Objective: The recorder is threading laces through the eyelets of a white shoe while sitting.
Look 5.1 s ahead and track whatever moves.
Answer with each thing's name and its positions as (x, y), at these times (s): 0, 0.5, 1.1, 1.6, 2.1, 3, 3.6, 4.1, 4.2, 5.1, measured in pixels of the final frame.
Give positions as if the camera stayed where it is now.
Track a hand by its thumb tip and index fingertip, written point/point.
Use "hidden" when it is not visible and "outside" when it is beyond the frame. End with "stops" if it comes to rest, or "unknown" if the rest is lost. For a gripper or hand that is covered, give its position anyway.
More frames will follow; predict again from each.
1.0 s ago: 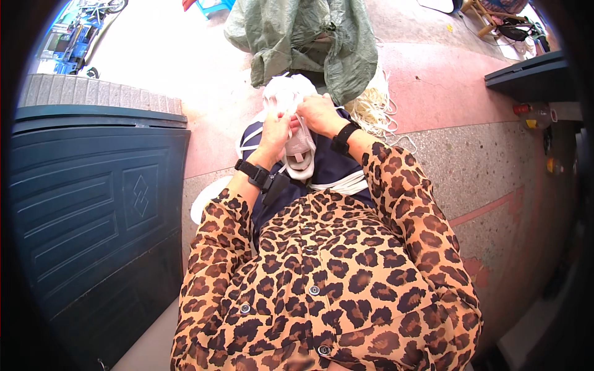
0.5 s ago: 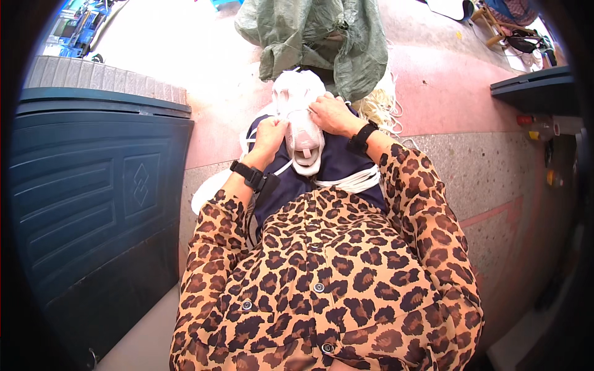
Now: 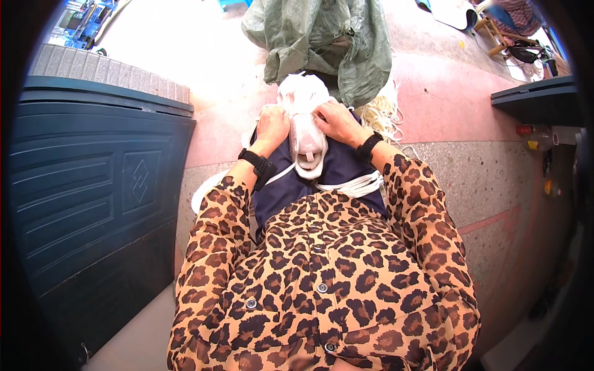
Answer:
white shoelace: (295, 111) (299, 113) (291, 117) (296, 114) (298, 117) (297, 116) (317, 132) (312, 114) (313, 116) (320, 99)
left hand: (286, 114)/(283, 116) (297, 120)/(289, 120) (291, 127)/(294, 122) (294, 127)/(294, 120) (297, 125)/(297, 120) (295, 123)/(297, 120) (312, 140)/(313, 135) (304, 117)/(309, 120) (307, 119)/(311, 122) (298, 116)/(294, 112)
right hand: (320, 119)/(318, 113) (316, 125)/(316, 123) (290, 124)/(292, 123) (297, 125)/(299, 125) (300, 124)/(302, 123) (304, 126)/(305, 124) (323, 136)/(329, 139) (320, 111)/(310, 111) (318, 112)/(309, 112) (352, 43)/(335, 48)

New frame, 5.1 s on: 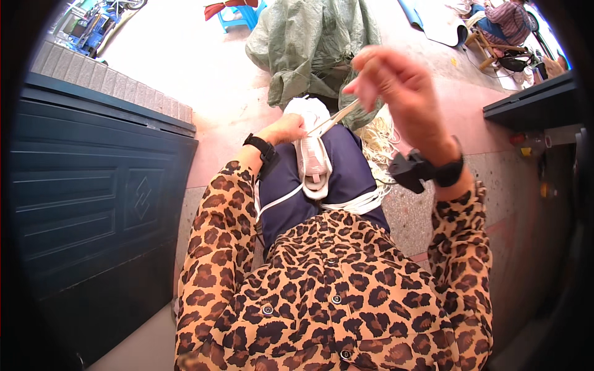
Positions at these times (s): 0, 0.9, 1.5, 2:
white shoelace: (336, 118) (412, 103) (369, 142) (319, 140)
left hand: (303, 136)/(299, 133) (321, 134)/(325, 129) (315, 133)/(324, 126) (289, 126)/(289, 125)

